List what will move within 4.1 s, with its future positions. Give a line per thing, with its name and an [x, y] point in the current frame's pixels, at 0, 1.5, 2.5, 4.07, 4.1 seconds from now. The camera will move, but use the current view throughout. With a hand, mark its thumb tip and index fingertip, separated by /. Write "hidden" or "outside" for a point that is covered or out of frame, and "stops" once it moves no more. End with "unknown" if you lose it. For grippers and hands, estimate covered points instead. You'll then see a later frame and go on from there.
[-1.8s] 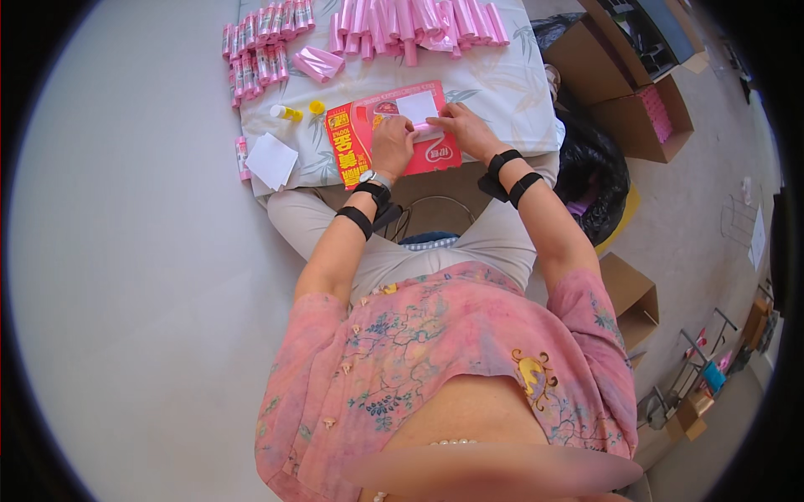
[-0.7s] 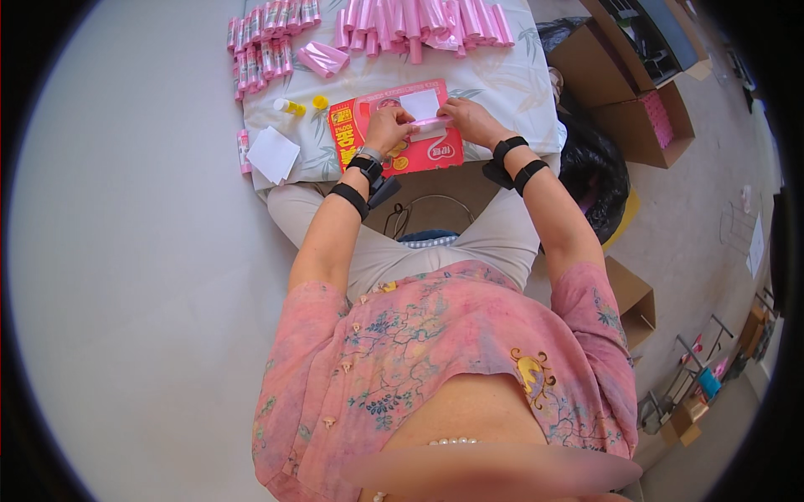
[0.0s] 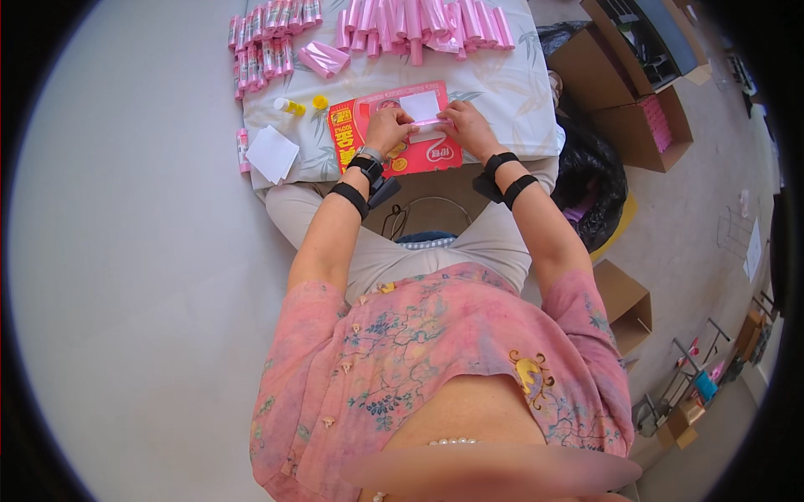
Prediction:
pink plastic bag roll: [426, 123] [424, 122] [425, 112] [421, 71] [434, 73]
white-backed printed paper label: [421, 110] [420, 108] [419, 101] [418, 60] [426, 60]
left hand: [416, 128]/[410, 123] [429, 144]/[433, 122] [425, 127]/[431, 106] [427, 101]/[412, 58] [439, 105]/[429, 59]
right hand: [440, 128]/[440, 114] [440, 119]/[439, 113] [434, 154]/[431, 133] [435, 105]/[429, 70] [446, 106]/[438, 69]

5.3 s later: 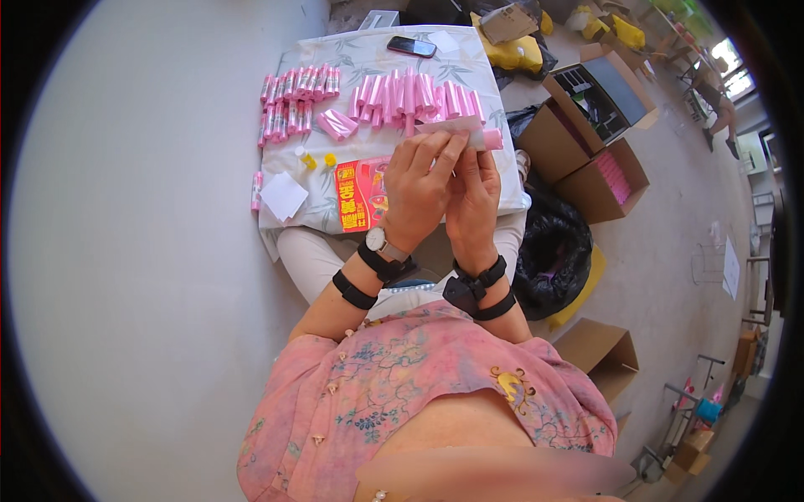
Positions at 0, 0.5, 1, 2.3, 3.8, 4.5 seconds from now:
pink plastic bag roll: [457, 141] [454, 135] [459, 132] [469, 133] [478, 135] [480, 130]
white-backed printed paper label: [455, 131] [452, 126] [457, 124] [470, 127] [482, 132] [479, 129]
left hand: [451, 161]/[461, 135] [448, 158]/[454, 128] [449, 151]/[464, 125] [455, 138]/[463, 123] [465, 142]/[475, 129] [469, 125]/[460, 108]
right hand: [470, 154]/[467, 133] [463, 145]/[462, 128] [467, 144]/[465, 127] [471, 142]/[472, 125] [484, 141]/[485, 128] [488, 130]/[481, 124]

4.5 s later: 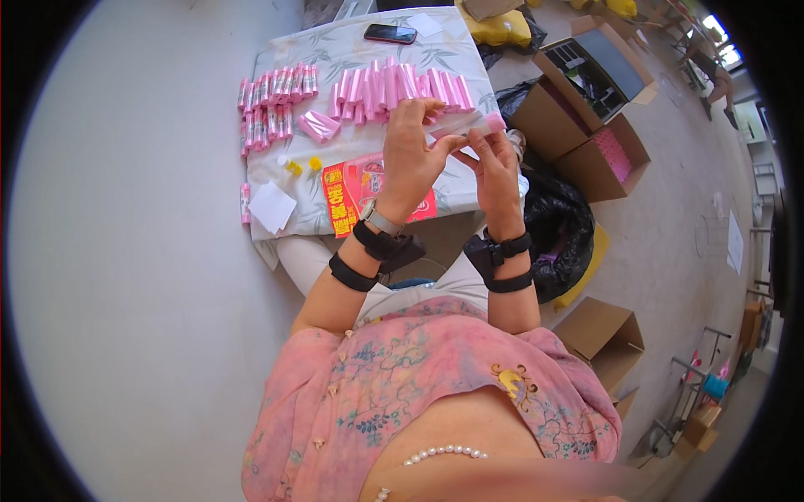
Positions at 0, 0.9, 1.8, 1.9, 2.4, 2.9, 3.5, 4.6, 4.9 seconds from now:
pink plastic bag roll: [467, 131] [475, 137] [461, 147] [459, 147] [447, 147] [410, 161] [389, 161] [248, 89] [242, 92]
white-backed printed paper label: [466, 129] [475, 138] [457, 149] [455, 149] [444, 148] [411, 161] [393, 164] [248, 88] [242, 90]
left hand: [454, 126]/[443, 108] [445, 154]/[469, 137] [425, 175]/[441, 153] [426, 173]/[438, 153] [419, 174]/[421, 162] [397, 168]/[390, 156] [386, 148]/[389, 145] [259, 95]/[256, 95] [251, 93]/[242, 90]
right hand: [476, 130]/[469, 121] [491, 140]/[467, 124] [475, 133]/[452, 136] [473, 133]/[451, 136] [501, 131]/[441, 132] [423, 177]/[414, 149] [397, 180]/[404, 174] [419, 178]/[423, 177] [422, 173]/[424, 170]

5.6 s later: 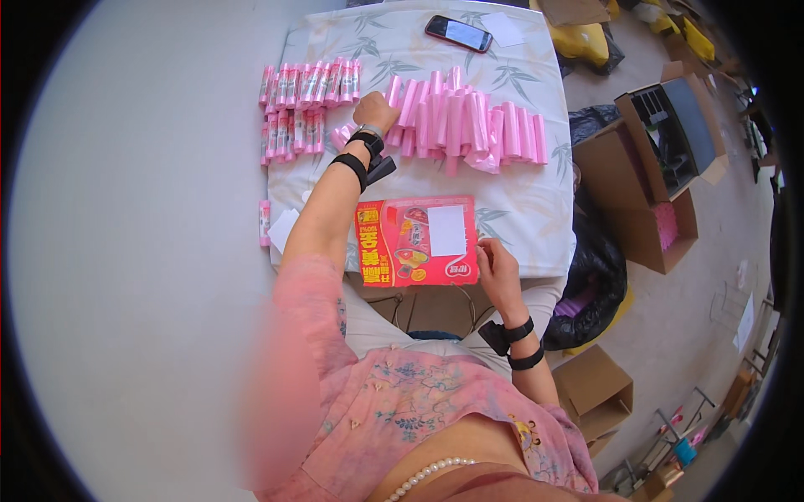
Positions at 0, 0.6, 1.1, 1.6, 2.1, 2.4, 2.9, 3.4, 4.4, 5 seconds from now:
pink plastic bag roll: [393, 97] [407, 119] [482, 271] [484, 325] [466, 332] [462, 323] [457, 310] [458, 289] [446, 236] [445, 237]
left hand: [396, 107]/[380, 105] [388, 132]/[392, 132] [454, 291]/[447, 276] [453, 327]/[447, 303] [438, 331]/[423, 321] [433, 325]/[416, 309] [427, 311]/[414, 289] [431, 288]/[434, 276] [428, 242]/[427, 230] [435, 251]/[434, 239]
right hand: [479, 251]/[480, 247] [477, 258]/[478, 249] [479, 267]/[480, 242] [486, 330]/[496, 291] [499, 320]/[504, 288] [496, 318]/[501, 287] [495, 312]/[504, 279] [478, 287]/[480, 256] [467, 238]/[467, 229] [468, 238]/[466, 232]

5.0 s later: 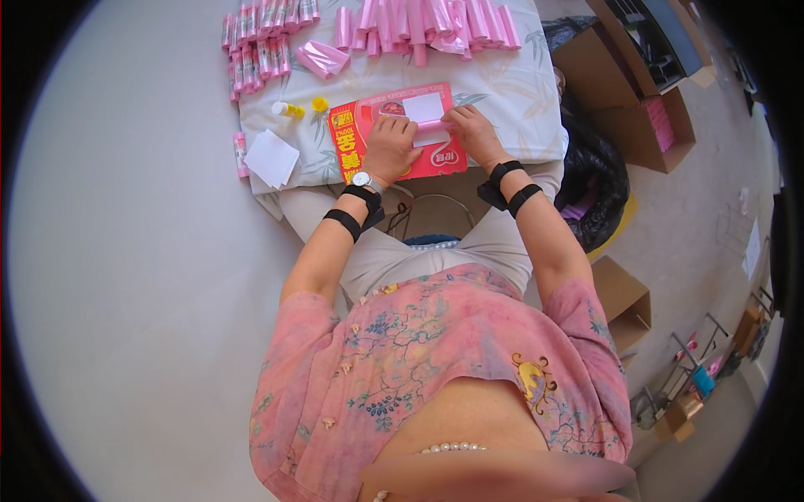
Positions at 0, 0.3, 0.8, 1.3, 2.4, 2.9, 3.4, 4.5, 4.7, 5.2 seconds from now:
pink plastic bag roll: [425, 127] [424, 125] [423, 127] [423, 123] [425, 120] [426, 119] [420, 116] [425, 111] [424, 112] [423, 105]
left hand: [418, 145]/[413, 130] [420, 141]/[419, 127] [424, 139]/[424, 128] [419, 133]/[417, 126] [415, 125]/[412, 117] [416, 124]/[412, 118] [409, 122]/[407, 117] [427, 125]/[431, 110] [424, 122]/[430, 109] [422, 111]/[424, 102]
right hand: [451, 128]/[447, 121] [451, 127]/[446, 120] [450, 127]/[445, 121] [451, 125]/[444, 118] [449, 119]/[442, 110] [449, 119]/[443, 111] [432, 115]/[438, 107] [447, 120]/[440, 105] [440, 139]/[437, 119] [426, 147]/[432, 121]

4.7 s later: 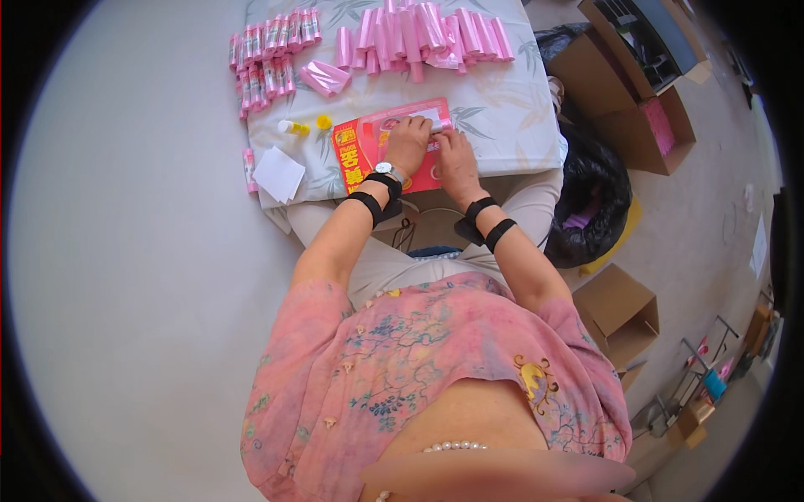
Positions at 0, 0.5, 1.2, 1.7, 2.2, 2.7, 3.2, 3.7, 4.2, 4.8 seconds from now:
pink plastic bag roll: [425, 127] [424, 121] [352, 104] [459, 105] [509, 112] [518, 120] [516, 121] [521, 121] [523, 115] [524, 114]
white-backed printed paper label: [425, 118] [430, 116] [362, 95] [452, 87] [513, 95] [518, 105] [516, 109] [522, 110] [529, 104] [531, 104]
left hand: [425, 137]/[430, 124] [423, 126]/[424, 117] [353, 104]/[353, 96] [457, 127]/[460, 92] [502, 139]/[527, 106] [501, 145]/[537, 114] [498, 145]/[537, 117] [497, 133]/[530, 109] [509, 124]/[543, 106] [511, 123]/[543, 106]
right hand: [441, 153]/[437, 134] [427, 161]/[433, 136] [421, 149]/[423, 126] [468, 123]/[465, 91] [521, 125]/[519, 92] [524, 133]/[525, 98] [520, 137]/[526, 102] [528, 136]/[533, 105] [536, 124]/[538, 96] [538, 123]/[536, 97]

